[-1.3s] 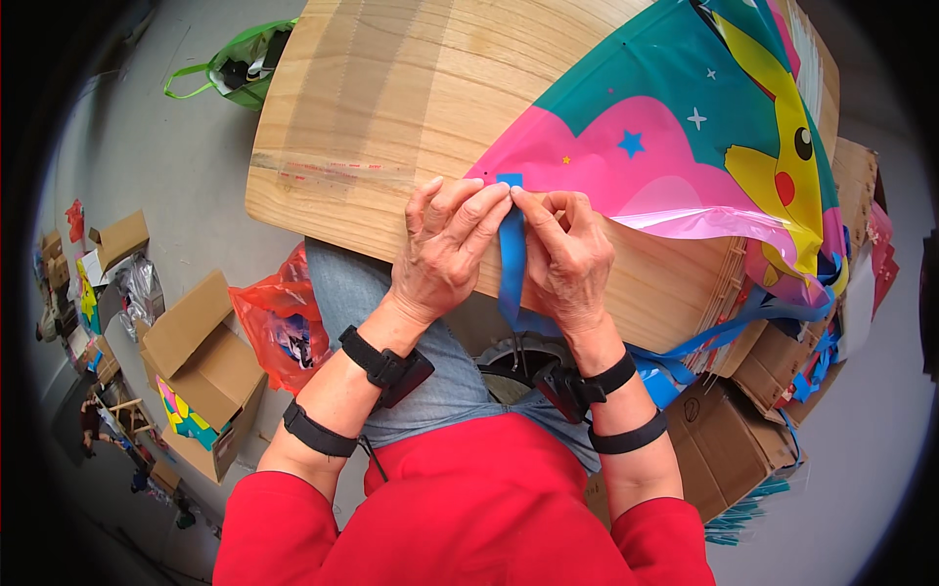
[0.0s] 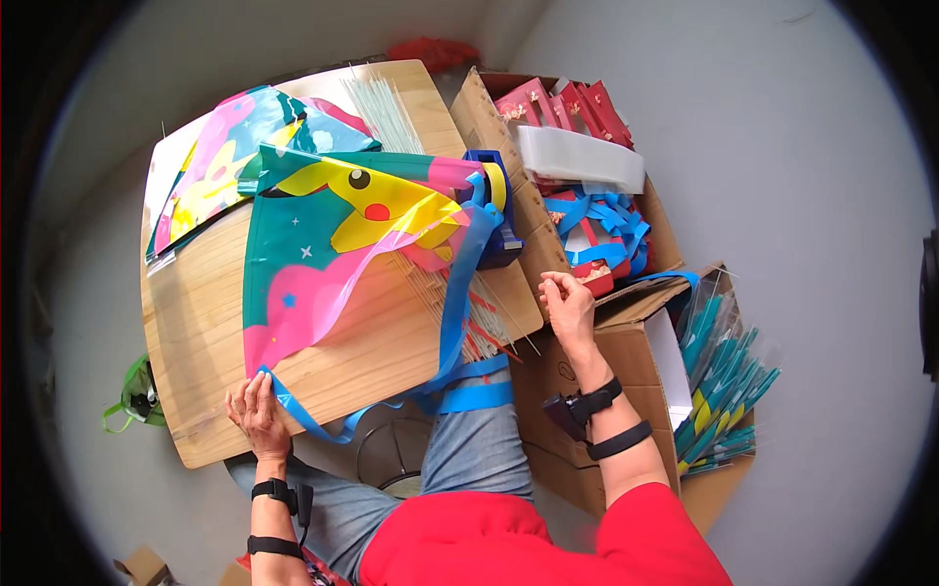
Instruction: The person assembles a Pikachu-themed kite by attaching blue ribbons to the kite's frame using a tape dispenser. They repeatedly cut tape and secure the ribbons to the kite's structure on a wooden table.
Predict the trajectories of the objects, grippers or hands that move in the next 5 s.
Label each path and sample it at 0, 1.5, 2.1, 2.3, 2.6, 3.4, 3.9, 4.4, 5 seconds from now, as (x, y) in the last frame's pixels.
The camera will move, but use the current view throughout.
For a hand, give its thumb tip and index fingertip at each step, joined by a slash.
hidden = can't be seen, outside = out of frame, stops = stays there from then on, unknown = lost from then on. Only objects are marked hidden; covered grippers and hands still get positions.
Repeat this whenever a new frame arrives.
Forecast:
piece of clear tape: hidden (513, 248) (511, 252) (510, 250) (506, 248) (325, 342) (276, 362) stops
left hand: (268, 396)/(267, 377) (266, 399)/(266, 377) (266, 399)/(265, 377) (266, 399)/(265, 377) (265, 395)/(264, 375) (281, 395)/(276, 373) (286, 404)/(281, 376) stops
right hand: (544, 278)/(540, 274) (520, 252)/(518, 259) (518, 254)/(515, 256) (512, 253)/(508, 254) (502, 247)/(496, 253) (348, 339)/(342, 335) (282, 353)/(283, 357) stops

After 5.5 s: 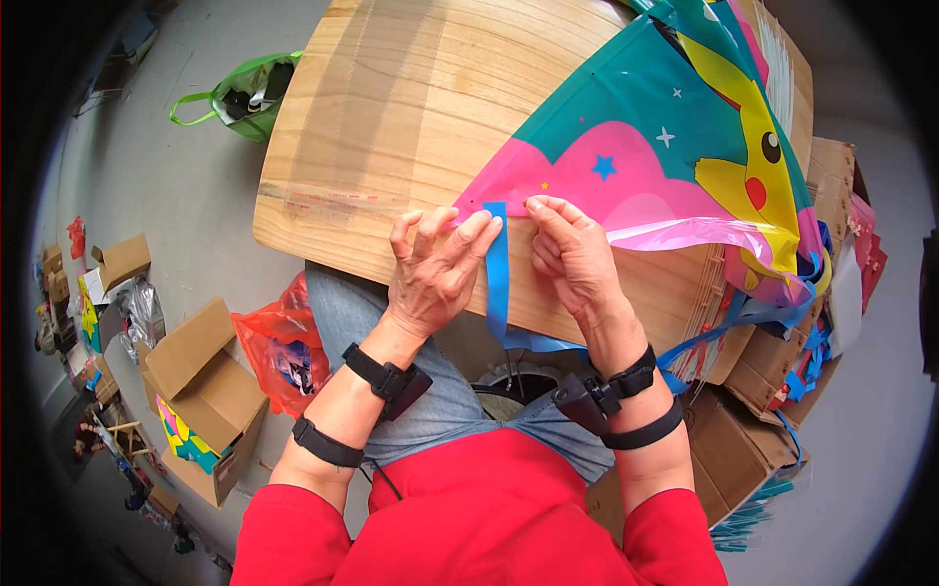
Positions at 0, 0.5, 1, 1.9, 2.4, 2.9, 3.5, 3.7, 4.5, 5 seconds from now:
Pikachu kite: (697, 146) (697, 146) (697, 146) (697, 146) (697, 146) (697, 146) (697, 146) (697, 146) (694, 242) (614, 305)
narrow blue ribbon: (497, 286) (498, 287) (500, 287) (499, 287) (502, 288) (501, 288) (494, 286) (488, 283) (552, 434) hidden
piece of clear tape: (516, 205) (496, 206) (494, 207) (494, 207) (510, 203) (497, 203) hidden hidden hidden hidden
left hand: (468, 253)/(497, 222) (472, 253)/(499, 222) (473, 253)/(500, 221) (478, 251)/(500, 220) (478, 250)/(501, 222) (479, 249)/(502, 221) (467, 241)/(493, 214) (465, 235)/(494, 205) (497, 147)/(465, 61) (441, 101)/(374, 67)
right hand: (533, 200)/(529, 204) (512, 201)/(504, 204) (508, 200)/(503, 204) (508, 198)/(509, 200) (540, 184)/(550, 185) (506, 185)/(539, 194) (514, 253)/(520, 211) (507, 239)/(515, 200) (677, 368)/(691, 361) (598, 450)/(601, 444)

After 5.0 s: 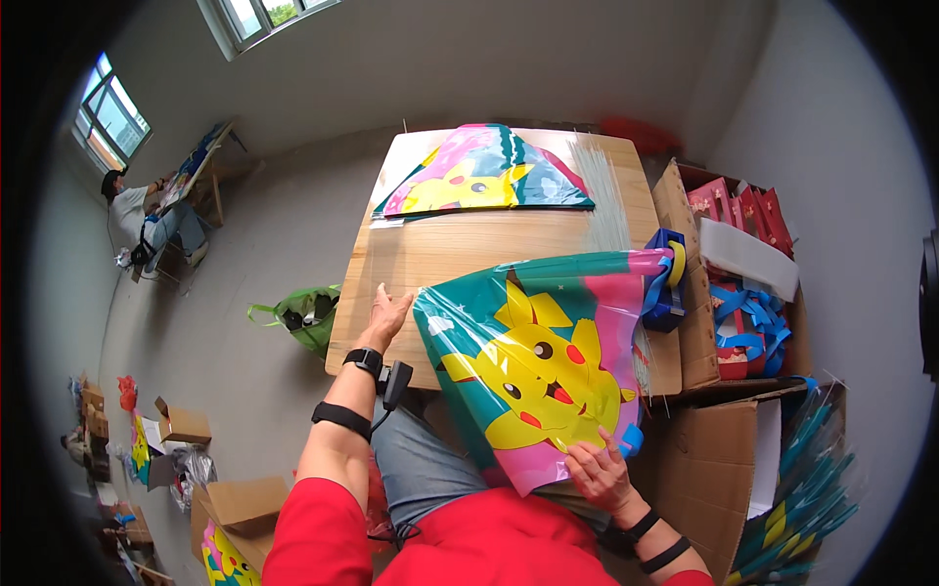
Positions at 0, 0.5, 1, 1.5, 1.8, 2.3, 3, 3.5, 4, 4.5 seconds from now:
Pikachu kite: (536, 366) (557, 371) (525, 316) (515, 324) (570, 317) (436, 224) (379, 243) (366, 246) (359, 275) (438, 287)
narrow blue ribbon: hidden hidden hidden hidden hidden (525, 363) (466, 361) (477, 362) (446, 354) (502, 376)
wide blue tail ribbon: hidden hidden hidden (624, 423) (674, 409) (693, 273) (601, 327) (598, 332) (593, 405) (598, 377)
left hand: (413, 294)/(380, 285) (448, 284)/(442, 305) (421, 212)/(438, 207) (276, 178)/(246, 126) (367, 245)/(372, 221) (256, 153)/(260, 141) (161, 165)/(170, 150) (157, 173)/(169, 151) (146, 153)/(162, 129) (184, 208)/(192, 199)
right hand: (572, 468)/(569, 460) (577, 487)/(570, 478) (573, 418)/(603, 379) (623, 315)/(628, 308) (658, 262)/(668, 241) (671, 285)/(689, 248) (591, 256)/(577, 223) (649, 275)/(654, 236) (572, 383)/(573, 369) (698, 321)/(718, 320)

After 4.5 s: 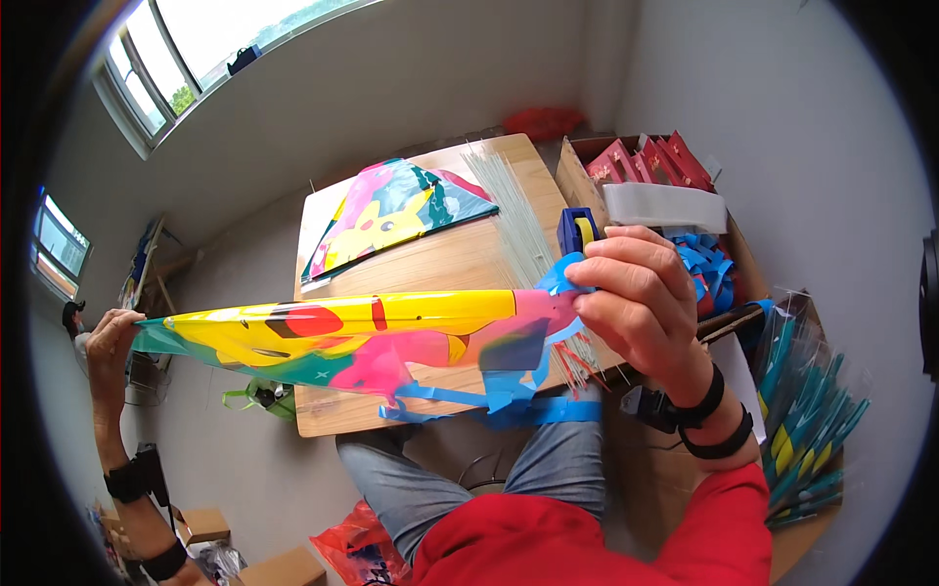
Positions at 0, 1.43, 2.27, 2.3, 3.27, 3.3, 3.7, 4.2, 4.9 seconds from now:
Pikachu kite: (345, 337) (319, 54) (423, 326) (423, 325) (428, 332) (428, 332) (428, 332) (428, 332) (424, 344)
narrow blue ribbon: (448, 396) (476, 122) (473, 203) stops
wide blue tail ribbon: (521, 374) (703, 115) (559, 251) stops
left hand: (135, 326)/(139, 317) (138, 95)/(134, 85) (368, 411)/(373, 396) (368, 410)/(372, 395) (378, 432)/(352, 405) (377, 433)/(352, 405) (430, 434)/(416, 393) (466, 417)/(461, 380) (453, 422)/(455, 388)
right hand: (570, 298)/(578, 293) (670, 163)/(688, 129) (475, 390)/(457, 374) (475, 387)/(459, 372) (502, 377)/(490, 361) (509, 373)/(499, 356) (559, 339)/(574, 331) (547, 343)/(555, 346) (538, 369)/(536, 381)

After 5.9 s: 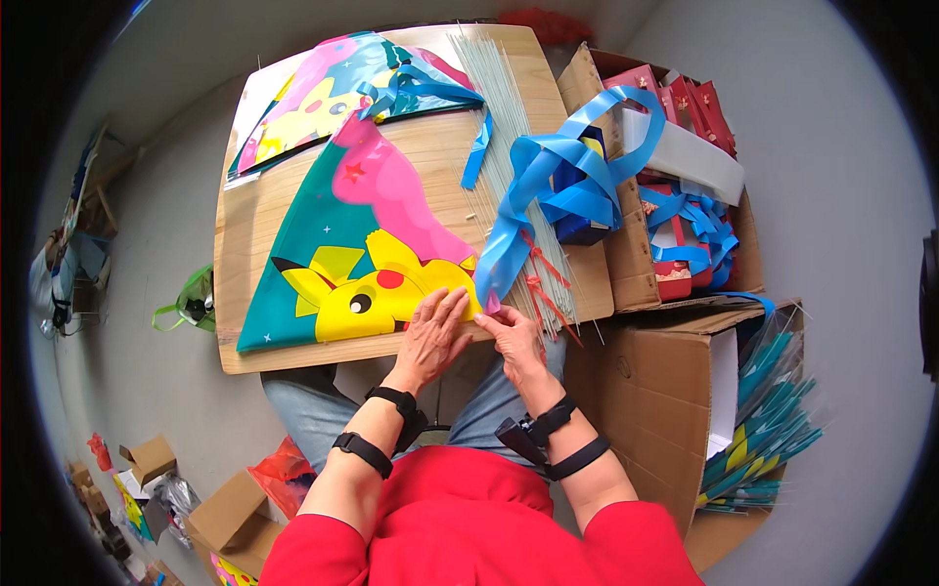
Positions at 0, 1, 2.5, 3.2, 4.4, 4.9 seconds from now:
wide blue tail ribbon: (558, 176) (553, 190) (540, 185) (557, 212) (705, 266) (660, 258)
left hand: (468, 336)/(466, 295) (473, 331)/(465, 287) (489, 332)/(495, 306) (482, 353)/(494, 303) (473, 354)/(490, 304) (471, 352)/(491, 303)
right hand: (475, 318)/(488, 309) (524, 275)/(544, 243) (474, 307)/(526, 263) (561, 242)/(545, 235) (855, 257)/(846, 244) (667, 317)/(659, 317)

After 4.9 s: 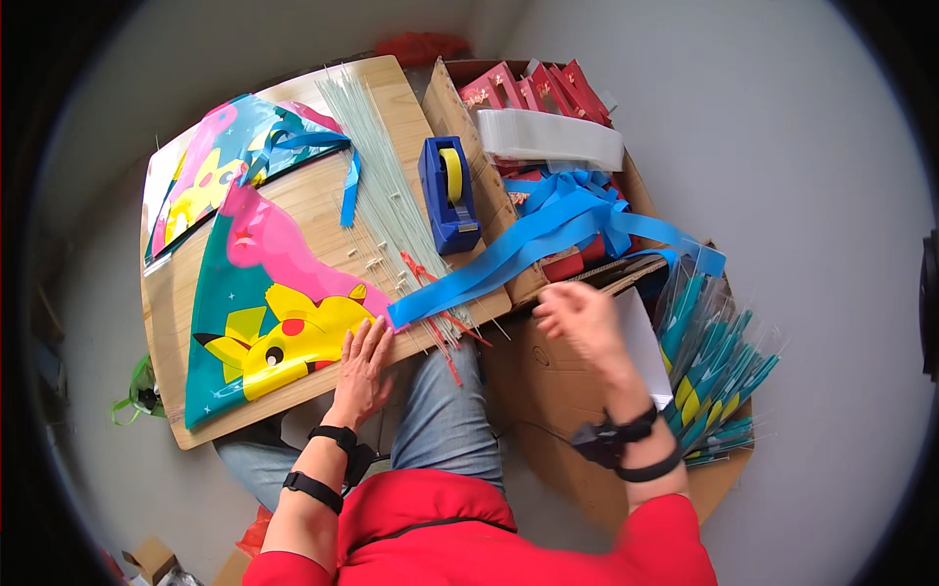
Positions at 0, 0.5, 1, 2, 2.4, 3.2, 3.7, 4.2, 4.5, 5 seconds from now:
wide blue tail ribbon: (536, 242) (528, 234) (545, 238) (341, 165) (322, 227) (367, 309) (361, 318) (354, 320) (348, 316) (361, 315)
left hand: (388, 379)/(392, 328) (388, 379)/(393, 329) (388, 381)/(392, 331) (424, 344)/(356, 291) (379, 290)/(339, 274) (298, 340)/(296, 320) (287, 360)/(273, 332) (281, 367)/(268, 340) (274, 361)/(267, 341) (267, 362)/(262, 338)
right hand: (557, 296)/(551, 298) (485, 257)/(495, 259) (598, 193)/(587, 185) (258, 155)/(227, 147) (199, 256)/(181, 220) (353, 280)/(339, 277) (373, 299)/(362, 295) (368, 293)/(363, 292) (369, 288)/(366, 285) (446, 237)/(440, 228)

